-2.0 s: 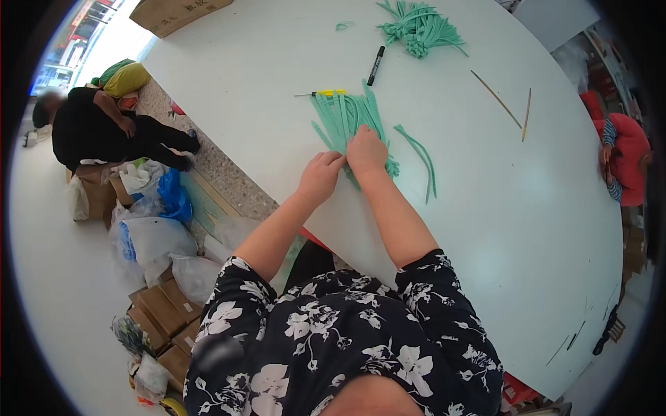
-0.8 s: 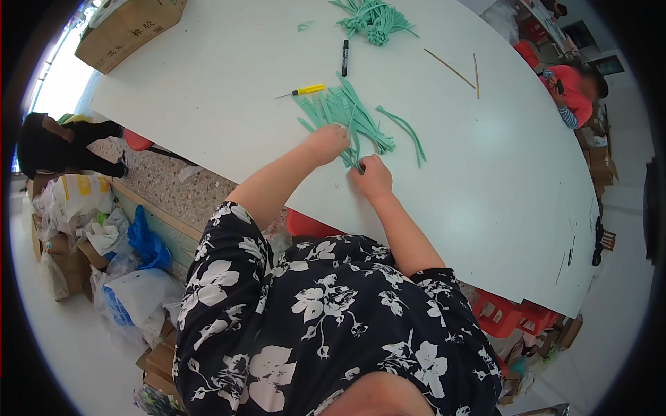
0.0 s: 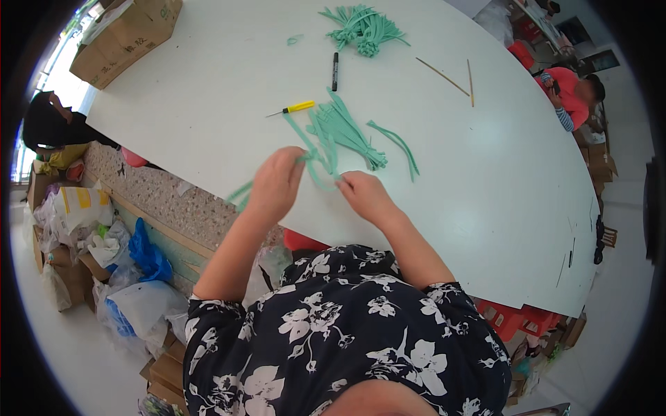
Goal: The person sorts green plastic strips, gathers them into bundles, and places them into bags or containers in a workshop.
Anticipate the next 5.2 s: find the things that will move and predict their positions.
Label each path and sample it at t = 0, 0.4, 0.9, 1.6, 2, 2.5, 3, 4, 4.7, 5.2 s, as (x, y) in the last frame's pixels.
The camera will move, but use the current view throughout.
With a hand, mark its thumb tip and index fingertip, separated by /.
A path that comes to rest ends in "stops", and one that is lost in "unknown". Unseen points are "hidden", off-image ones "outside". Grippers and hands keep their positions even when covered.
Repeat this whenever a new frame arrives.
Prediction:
large bundle of green strips: (346, 131) (346, 131) (346, 131) (346, 131) (346, 131) (346, 131) (346, 131) (346, 131) (342, 134) (345, 193)
small bunch of green strips: (302, 161) (326, 190) (317, 203) (307, 195) (331, 190) (328, 175) (346, 182) (323, 181) (276, 167) (258, 171)
left hand: (302, 164)/(300, 156) (317, 194)/(315, 185) (316, 213)/(322, 204) (304, 196)/(305, 187) (328, 183)/(339, 166) (336, 181)/(339, 171) (343, 182)/(356, 159) (339, 175)/(340, 173) (287, 162)/(282, 169) (281, 157)/(292, 169)
right hand: (340, 184)/(345, 186) (326, 206)/(329, 199) (322, 204)/(324, 199) (334, 171)/(337, 168) (343, 180)/(346, 176) (367, 147)/(371, 142) (354, 173)/(352, 172) (349, 182)/(352, 177) (368, 161)/(371, 147) (361, 190)/(360, 175)

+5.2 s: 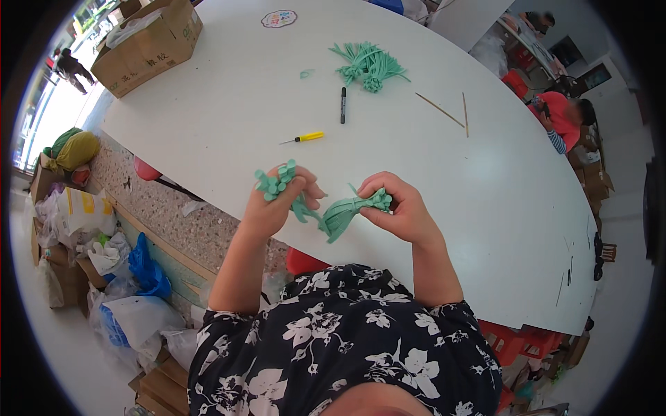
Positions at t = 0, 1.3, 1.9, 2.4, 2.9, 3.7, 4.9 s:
large bundle of green strips: (356, 208) (324, 233) (308, 194) (287, 198) (291, 200) (335, 231) (341, 222)
small green tie band: (306, 74) (306, 74) (306, 74) (307, 76) (311, 159) (380, 235) hidden
left hand: (302, 174)/(310, 186) (344, 241)/(344, 222) (329, 216)/(326, 208) (295, 202)/(301, 209) (306, 199)/(305, 193) (352, 233)/(355, 214) (358, 217)/(360, 211)
right hand: (369, 208)/(368, 195) (326, 229)/(318, 212) (301, 199)/(298, 188) (310, 82)/(310, 79) (313, 161)/(314, 162) (386, 217)/(383, 219) (371, 202)/(367, 203)

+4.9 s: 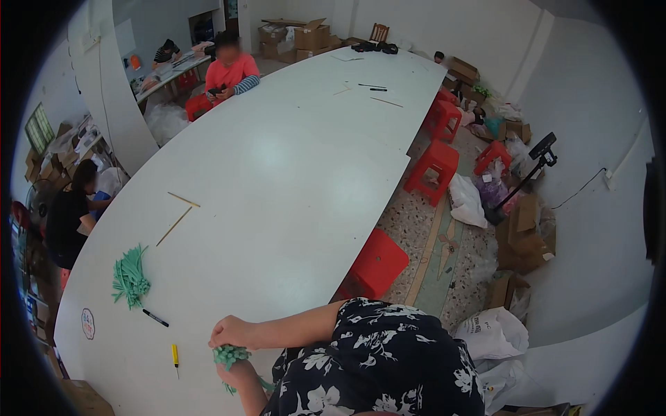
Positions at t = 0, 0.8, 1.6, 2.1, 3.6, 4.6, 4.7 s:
large bundle of green strips: (235, 364) (288, 368) (473, 251) (452, 206) (433, 127) stops
red plastic stool: (434, 170) (434, 170) (434, 170) (434, 170) (428, 163) (404, 150) (404, 150)
left hand: (231, 351)/(226, 348) (282, 359)/(280, 355) (480, 251)/(477, 251) (456, 201)/(455, 202) (432, 127)/(431, 129) (436, 124)/(434, 126) (438, 127)/(436, 129)
right hand: (211, 345)/(214, 346) (285, 346)/(292, 348) (465, 257)/(460, 259) (468, 220)/(465, 221) (421, 157)/(422, 161) (460, 191)/(461, 195) (462, 196)/(465, 200)

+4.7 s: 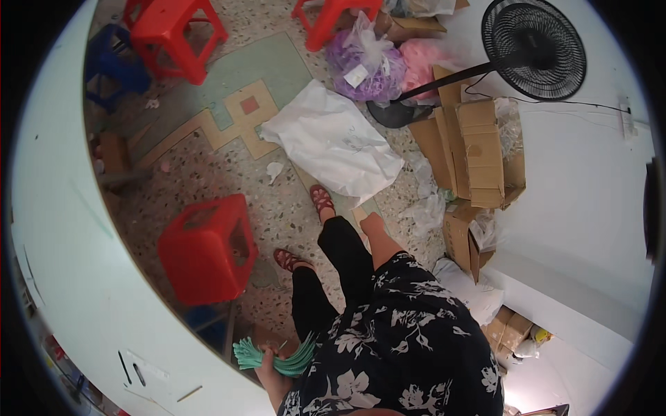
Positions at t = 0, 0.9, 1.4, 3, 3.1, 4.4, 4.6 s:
large bundle of green strips: (271, 358) (298, 290) (302, 285) (435, 261) (439, 259) (170, 151) (133, 113)
white woven sack: (333, 140) (330, 141) (322, 153) (536, 266) (540, 261) hidden hidden
left hand: (270, 351)/(268, 348) (300, 288)/(298, 287) (304, 280)/(301, 283) (441, 255)/(437, 252) (445, 251)/(441, 250) (199, 131)/(190, 122) (156, 83)/(152, 80)
right hand: (361, 222)/(367, 220) (357, 177)/(363, 167) (361, 187)/(364, 190) (503, 279)/(496, 280) (509, 271)/(503, 271) (208, 122)/(192, 134) (169, 87)/(159, 102)

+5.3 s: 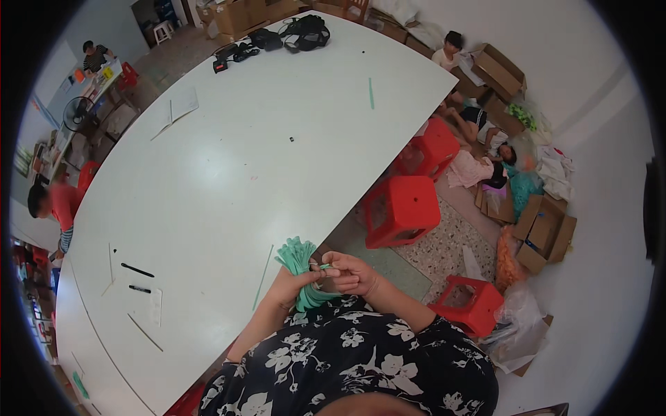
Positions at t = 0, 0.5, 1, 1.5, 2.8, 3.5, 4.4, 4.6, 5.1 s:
large bundle of green strips: (303, 272) (266, 241) (298, 236) (304, 220) (301, 324) outside outside outside hidden
small green tie band: (324, 267) (363, 181) hidden hidden hidden hidden hidden hidden hidden
single green strip: (370, 94) (370, 94) (370, 94) (371, 95) (299, 321) outside outside outside outside
left hand: (318, 275)/(315, 266) (273, 230)/(271, 226) (294, 221)/(292, 225) (302, 208)/(299, 213) (302, 313)/(295, 309) outside outside outside unknown
right hand: (335, 264)/(329, 264) (366, 172)/(367, 175) (374, 122)/(381, 118) (379, 113)/(378, 118) (306, 309)/(310, 306) outside outside outside outside

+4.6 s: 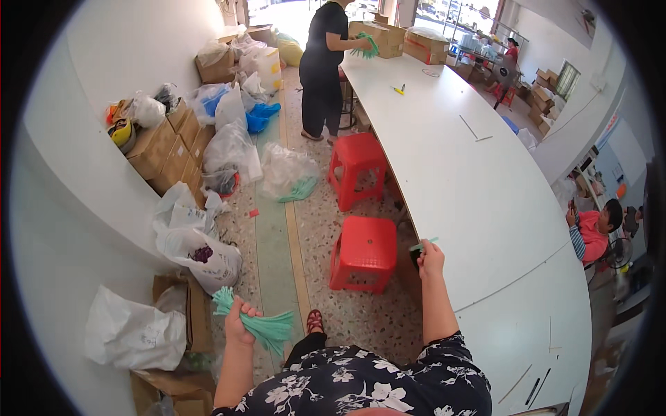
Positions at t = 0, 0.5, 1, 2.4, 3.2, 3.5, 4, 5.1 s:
large bundle of green strips: (250, 319) (250, 148) (263, 97) (326, 64) (320, 79) (328, 80) (333, 83) (317, 75)
single green strip: (424, 244) (409, 204) (392, 131) (413, 127) stops
left hand: (235, 296)/(238, 306) (247, 128)/(247, 135) (271, 90)/(270, 92) (331, 65)/(331, 67) (327, 84)/(326, 83) (331, 83)/(330, 85) (335, 82)/(331, 80) (319, 66)/(325, 70)
right hand: (424, 241)/(423, 244) (411, 196)/(410, 200) (399, 123)/(399, 128) (344, 63)/(341, 60) (330, 72)/(327, 71) (334, 78)/(331, 75) (329, 73)/(331, 72) (332, 83)/(334, 83)

